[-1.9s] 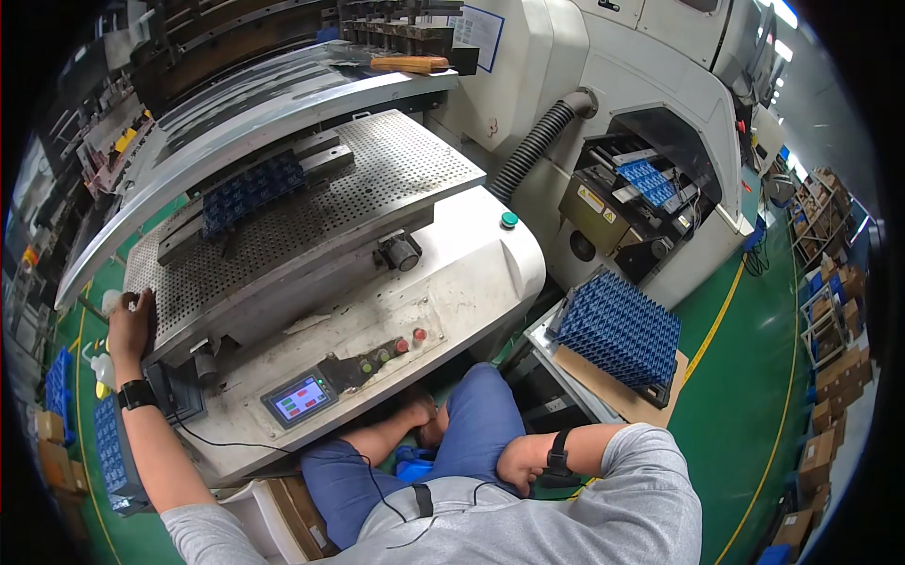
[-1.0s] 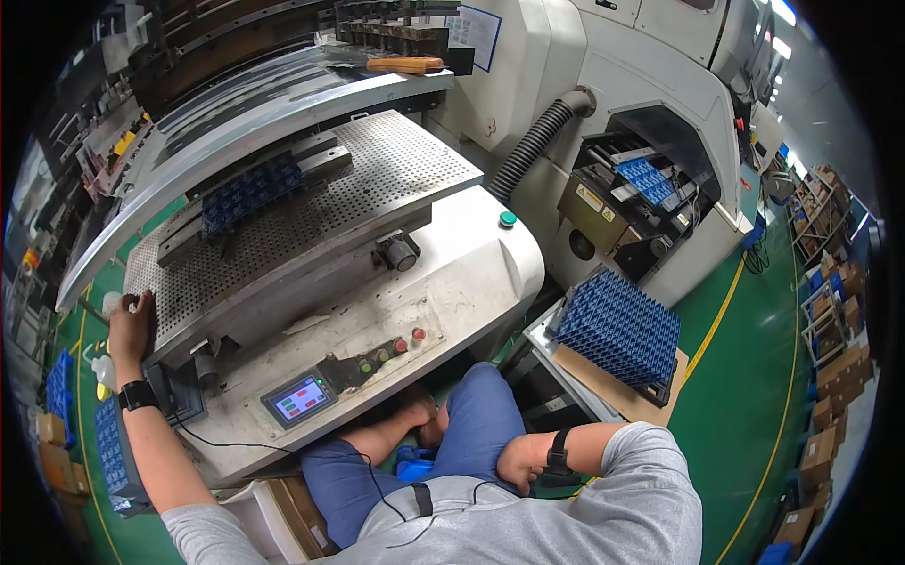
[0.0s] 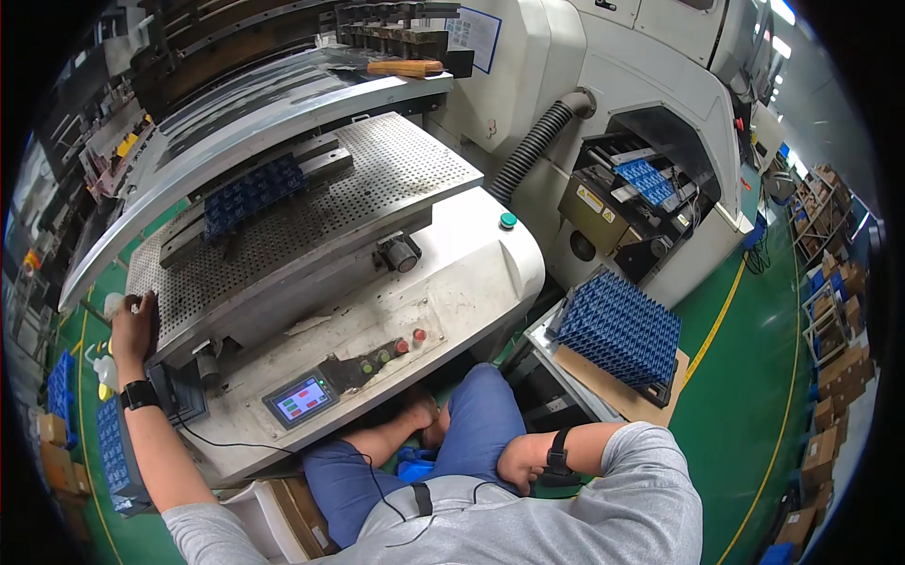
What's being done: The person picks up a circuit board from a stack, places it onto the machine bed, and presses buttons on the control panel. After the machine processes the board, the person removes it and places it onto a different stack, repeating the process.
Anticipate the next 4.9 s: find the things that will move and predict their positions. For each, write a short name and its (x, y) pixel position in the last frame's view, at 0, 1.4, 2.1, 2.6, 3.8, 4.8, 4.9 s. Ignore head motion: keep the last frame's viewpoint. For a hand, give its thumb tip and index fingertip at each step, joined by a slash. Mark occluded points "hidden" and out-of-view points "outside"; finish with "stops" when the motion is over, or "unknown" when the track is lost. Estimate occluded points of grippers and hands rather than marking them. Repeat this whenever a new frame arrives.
left hand: (147, 292)/(136, 299) (146, 293)/(135, 301) (145, 294)/(136, 302) (145, 294)/(136, 302) (139, 299)/(131, 293) (128, 296)/(129, 288) (128, 297)/(127, 289)
right hand: (531, 495)/(534, 479) (531, 496)/(534, 479) (530, 496)/(534, 478) (530, 496)/(534, 479) (611, 332)/(612, 331) (671, 364)/(671, 377) (671, 363)/(671, 375)

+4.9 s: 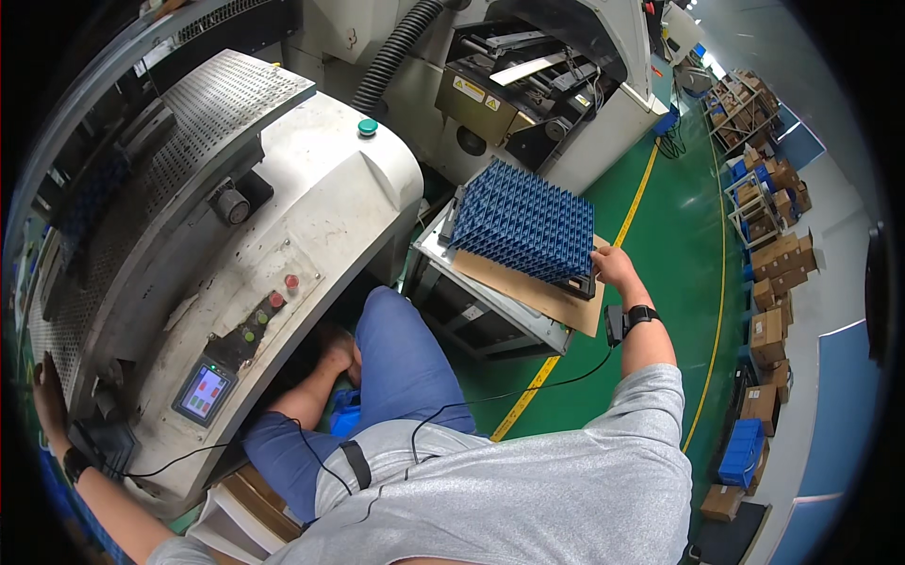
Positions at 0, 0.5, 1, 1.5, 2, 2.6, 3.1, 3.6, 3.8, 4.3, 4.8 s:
blue circuit board: (585, 237) (586, 235) (615, 211) (585, 74) (512, 64) (520, 65) (530, 62) stops
left hand: (44, 363)/(42, 354) (46, 368)/(46, 351) (52, 375)/(46, 359) (49, 371)/(45, 368) (48, 370)/(47, 373) (47, 370)/(46, 374) (46, 369)/(48, 375) (51, 371)/(48, 370) (54, 367)/(50, 369) (53, 348)/(48, 364) (54, 347)/(49, 363)
right hand: (591, 252)/(592, 265) (591, 252)/(594, 263) (635, 221)/(636, 226) (611, 110)/(606, 116) (539, 91)/(534, 97) (546, 91)/(540, 92) (553, 90)/(549, 90) (559, 93)/(557, 92) (554, 82)/(553, 79) (378, 312)/(395, 310) (375, 315)/(392, 314)

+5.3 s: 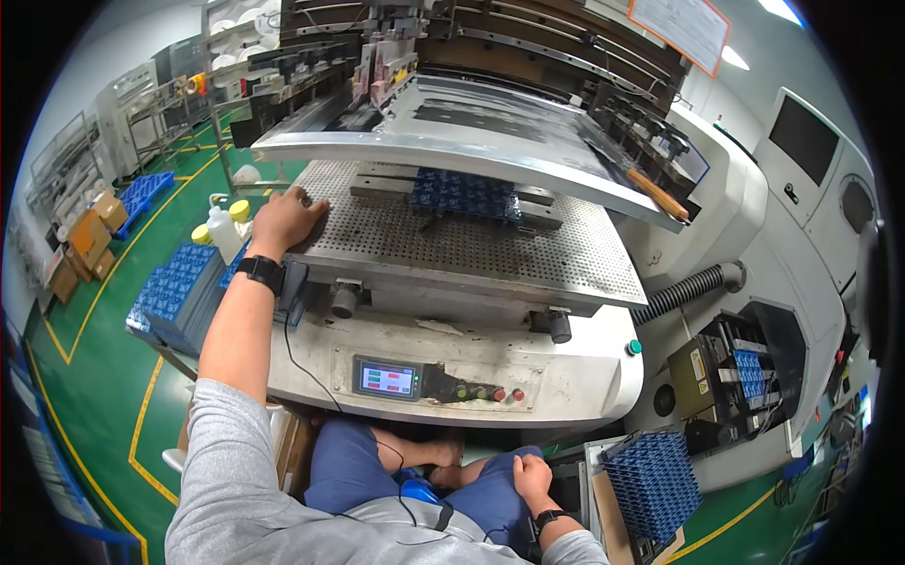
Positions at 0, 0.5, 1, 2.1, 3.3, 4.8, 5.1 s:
right hand: (513, 457)/(521, 467) (510, 457)/(526, 450) (503, 454)/(523, 444) stops

